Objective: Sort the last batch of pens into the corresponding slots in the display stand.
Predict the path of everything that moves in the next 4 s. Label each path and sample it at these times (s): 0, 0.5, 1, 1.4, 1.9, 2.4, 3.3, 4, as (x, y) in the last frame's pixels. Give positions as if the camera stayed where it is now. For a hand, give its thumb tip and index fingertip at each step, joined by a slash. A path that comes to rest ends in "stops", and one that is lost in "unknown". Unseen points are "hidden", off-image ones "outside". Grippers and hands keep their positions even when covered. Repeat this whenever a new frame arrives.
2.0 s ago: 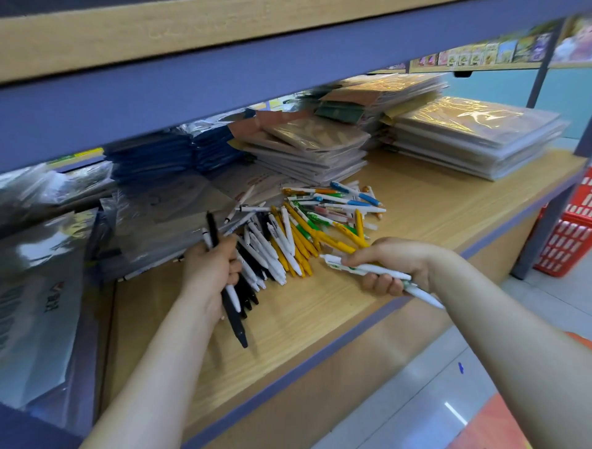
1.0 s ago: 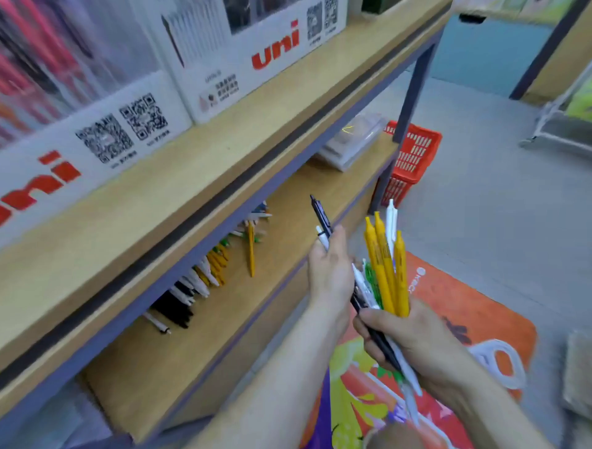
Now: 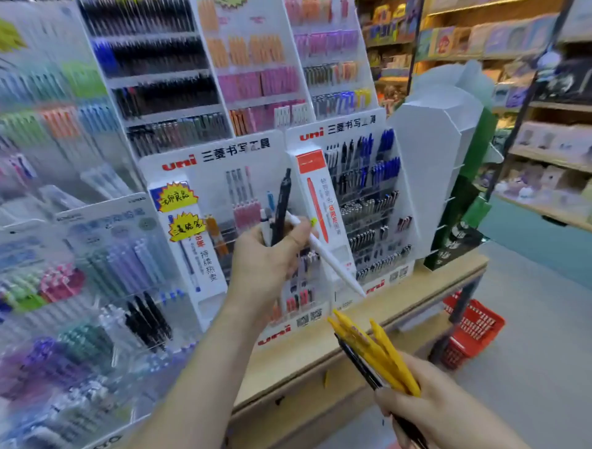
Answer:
black pen: (375, 384) (201, 340) (215, 298) (262, 261) (266, 255) (152, 282) outside outside
black pen: (281, 208) (107, 257) (135, 232) (168, 204) (176, 204) (34, 245) outside outside
white pen with black clip: (265, 230) (90, 279) (117, 248) (154, 220) (162, 218) (20, 268) outside outside
white pen: (326, 254) (151, 304) (178, 272) (207, 231) (204, 226) (103, 269) outside outside
white pen: (310, 372) (210, 342) (224, 307) (265, 255) (268, 248) (159, 275) outside outside
white pen: outside (209, 418) (219, 358) (277, 299) (281, 291) (184, 316) outside outside
yellow pen: (365, 352) (211, 294) (226, 265) (264, 233) (268, 228) (158, 254) outside outside
yellow pen: (375, 347) (215, 292) (231, 261) (269, 230) (273, 225) (160, 255) outside outside
yellow pen: (395, 357) (232, 303) (241, 271) (277, 238) (280, 233) (173, 258) outside outside
green and white pen: (342, 358) (210, 306) (224, 275) (265, 244) (269, 240) (162, 277) outside outside
left hand: (301, 223)/(301, 233) (128, 269)/(138, 269) (153, 250)/(155, 251) (184, 215)/(185, 215) (187, 210)/(189, 209) (56, 255)/(62, 254) outside outside
right hand: (370, 390)/(350, 355) (177, 349)/(201, 354) (199, 299)/(202, 313) (250, 260)/(248, 264) (255, 254)/(263, 261) (139, 288)/(146, 299) outside outside

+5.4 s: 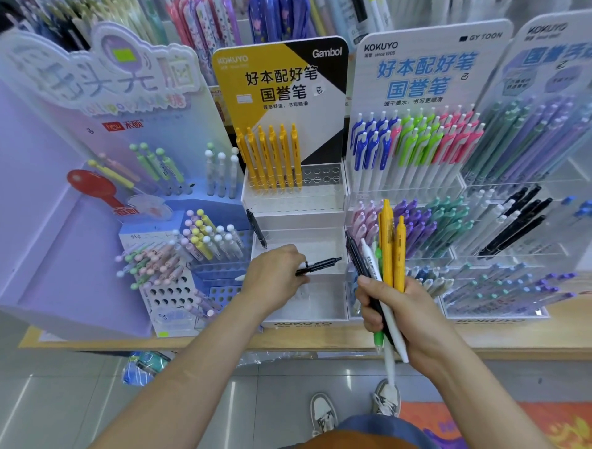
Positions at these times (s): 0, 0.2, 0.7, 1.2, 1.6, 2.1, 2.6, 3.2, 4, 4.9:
black pen: (363, 276) (350, 271) (314, 272) (250, 208) (257, 213) (266, 228) (261, 228) (250, 224) hidden hidden
black pen: (315, 267) (314, 266) (272, 224) (234, 175) (247, 180) (263, 201) (280, 207) (270, 192) (260, 203) (246, 261)
white pen with black clip: (278, 272) (296, 266) (255, 243) (221, 186) (234, 188) (249, 206) (250, 209) (261, 194) (253, 206) (227, 196)
white pen: (384, 301) (375, 299) (344, 294) (354, 289) (343, 279) (342, 264) (303, 257) (283, 261) (292, 237) (286, 243)
white pen: (389, 363) (384, 360) (366, 350) (371, 334) (362, 328) (372, 316) (317, 314) (269, 323) (271, 296) (283, 303)
yellow pen: (384, 245) (371, 241) (330, 235) (345, 228) (334, 225) (331, 217) (303, 209) (300, 210) (320, 196) (297, 191)
yellow pen: (388, 243) (376, 239) (335, 232) (352, 225) (341, 221) (338, 209) (312, 206) (307, 211) (327, 192) (302, 190)
yellow pen: (400, 255) (387, 251) (348, 243) (363, 236) (352, 233) (351, 223) (321, 219) (313, 226) (327, 209) (311, 206)
green and white pen: (378, 296) (370, 290) (336, 281) (347, 264) (338, 263) (337, 248) (304, 245) (284, 253) (296, 233) (288, 235)
left hand: (312, 270)/(302, 262) (313, 266)/(305, 256) (296, 248)/(298, 243) (253, 192)/(245, 189) (261, 197)/(255, 193) (263, 210)/(259, 208) (263, 208)/(263, 204) (269, 204)/(245, 201) (273, 213)/(257, 220) (256, 231)/(261, 213)
right hand: (356, 284)/(367, 300) (347, 280)/(353, 289) (314, 279)/(318, 282) (329, 261)/(340, 270) (319, 257)/(328, 264) (320, 251)/(332, 261) (284, 243)/(290, 251) (267, 239)/(274, 246) (272, 217)/(282, 225) (257, 237)/(274, 238)

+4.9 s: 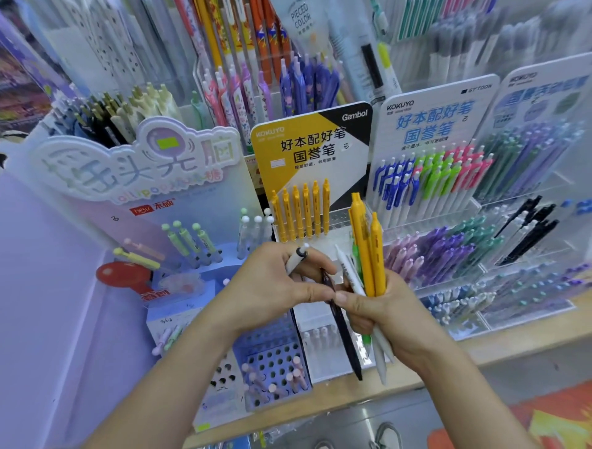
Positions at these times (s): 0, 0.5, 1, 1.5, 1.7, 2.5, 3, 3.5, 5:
black pen: (342, 326) (310, 262) (312, 267) (315, 279) (314, 281) (319, 276) stops
white pen with black clip: (295, 261) (297, 240) (301, 245) (312, 264) (310, 259) (295, 245) (290, 240) (351, 293) (361, 284)
white pen: (361, 296) (405, 293) (392, 297) (390, 296) (386, 298) (360, 286) (360, 275) (360, 315) (368, 326)
white pen: (380, 361) (408, 359) (397, 363) (398, 365) (396, 366) (398, 381) (430, 378) (464, 401) (452, 412)
yellow pen: (359, 243) (418, 248) (404, 254) (400, 252) (394, 252) (385, 252) (416, 265) (478, 287) (441, 291)
yellow pen: (364, 241) (424, 246) (409, 252) (405, 251) (398, 251) (389, 250) (420, 263) (484, 286) (452, 291)
yellow pen: (377, 255) (430, 260) (415, 267) (412, 265) (407, 264) (400, 276) (429, 279) (490, 304) (468, 321)
green and white pen: (361, 287) (405, 297) (393, 293) (391, 296) (387, 296) (381, 307) (412, 309) (461, 328) (433, 336)
left hand: (334, 291)/(335, 271) (311, 249)/(306, 235) (316, 252)/(312, 239) (311, 258)/(319, 254) (318, 255)/(313, 259) (335, 248)/(341, 241) (339, 254)/(336, 242) (369, 302)/(365, 291) (391, 283)/(388, 292)
right hand: (332, 296)/(344, 292) (383, 282)/(380, 287) (370, 285)/(379, 294) (368, 285)/(376, 295) (366, 284)/(371, 300) (366, 283)/(365, 301) (397, 291)/(398, 309) (444, 306)/(450, 326) (428, 317)/(397, 309)

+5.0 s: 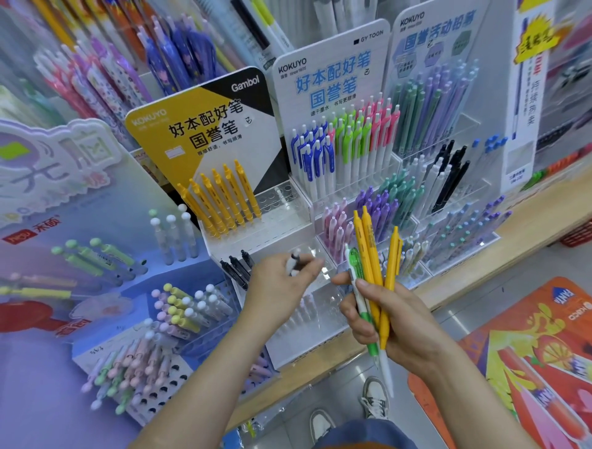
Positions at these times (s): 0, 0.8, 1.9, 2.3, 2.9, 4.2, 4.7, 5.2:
white pen with black clip: (292, 264) (256, 235) (223, 128) (240, 149) (257, 143) (208, 133) (239, 115) (255, 154)
white pen: (385, 370) (387, 380) (387, 331) (385, 334) (374, 335) (352, 296) (370, 291) (373, 291)
yellow pen: (364, 255) (325, 260) (251, 173) (254, 184) hidden (259, 180) stops
yellow pen: (373, 252) (332, 260) (355, 219) (349, 221) (334, 217) (294, 182) (262, 149) (267, 184)
yellow pen: (390, 278) (348, 275) (364, 235) (359, 236) (358, 239) (359, 204) (373, 197) (368, 198)
green and white pen: (362, 301) (325, 290) (346, 242) (341, 245) (329, 248) (349, 196) (363, 196) (360, 200)
left hand: (322, 256)/(321, 266) (307, 242)/(306, 229) (247, 141)/(250, 141) (248, 140)/(241, 153) (280, 142)/(280, 152) (268, 142)/(270, 128) (261, 130)/(264, 123) (265, 154)/(266, 152)
right hand: (351, 284)/(328, 281) (321, 300)/(335, 316) (338, 255)/(351, 271) (334, 256)/(346, 274) (323, 251)/(321, 273) (328, 208)/(325, 223) (342, 208)/(350, 224) (341, 213)/(348, 229)

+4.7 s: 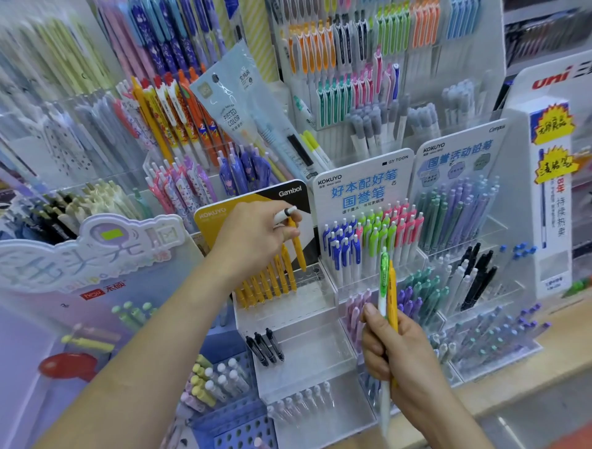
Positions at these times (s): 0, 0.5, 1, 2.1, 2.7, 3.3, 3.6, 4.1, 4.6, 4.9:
white pen with black clip: (281, 217) (290, 243) (288, 244) (306, 231) (249, 194) (296, 226) (297, 237) (297, 238) (317, 297) (306, 294)
white pen: (385, 403) (389, 402) (380, 408) (388, 401) (396, 395) (398, 389) (397, 388) (389, 388) (383, 406) (379, 425)
yellow pen: (297, 243) (298, 269) (299, 272) hidden (299, 269) stops
yellow pen: (392, 304) (388, 302) (371, 307) (364, 300) (317, 243) (304, 256) (306, 263) (307, 266) hidden hidden
green and white pen: (383, 301) (381, 301) (357, 307) (346, 308) (362, 314) (376, 310) (373, 308) (365, 308) (375, 301) (357, 318)
left hand: (298, 229)/(301, 224) (299, 245)/(300, 242) (302, 248)/(304, 231) (332, 240)/(328, 237) (292, 222)/(293, 208) (307, 233)/(301, 231) (301, 234)/(299, 245) (308, 234)/(306, 235) (294, 237)/(314, 250) (287, 239)/(310, 248)
right hand: (363, 309)/(369, 328) (362, 312)/(368, 328) (354, 312)/(342, 329) (347, 314)/(331, 321) (358, 318)/(348, 326) (372, 313)/(355, 317) (370, 312)/(352, 316) (365, 313)/(343, 315) (351, 317)/(336, 325) (328, 340)/(321, 347)

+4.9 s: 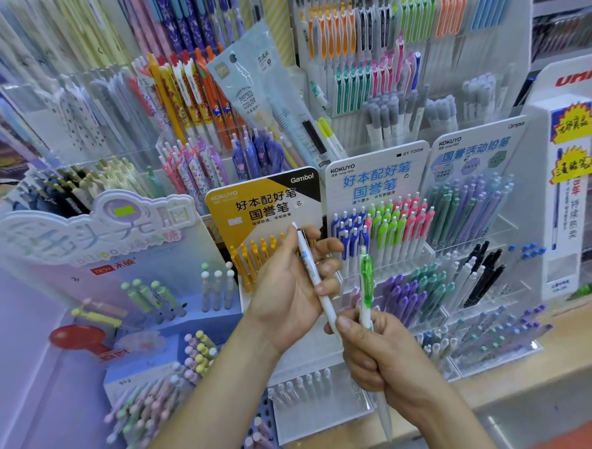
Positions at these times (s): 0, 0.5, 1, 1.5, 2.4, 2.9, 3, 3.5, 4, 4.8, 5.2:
white pen with black clip: (315, 280) (318, 280) (546, 269) outside outside outside outside (477, 366) (327, 442) (318, 434) (314, 367)
white pen: (383, 409) (409, 407) outside outside outside outside outside (487, 285) (349, 350) (336, 382) (333, 366)
green and white pen: (365, 305) (385, 316) outside outside outside outside outside (509, 412) outside (322, 436) (316, 366)
left hand: (299, 225)/(322, 235) (307, 242)/(322, 224) outside outside outside outside outside (495, 334)/(491, 348) (331, 419)/(341, 427) (326, 405)/(333, 411) (330, 359)/(327, 350)
right hand: (337, 325)/(328, 332) (383, 321)/(372, 326) outside outside outside outside outside (475, 249)/(479, 239) (348, 335)/(339, 334) (337, 363)/(329, 363) (335, 358)/(320, 345)

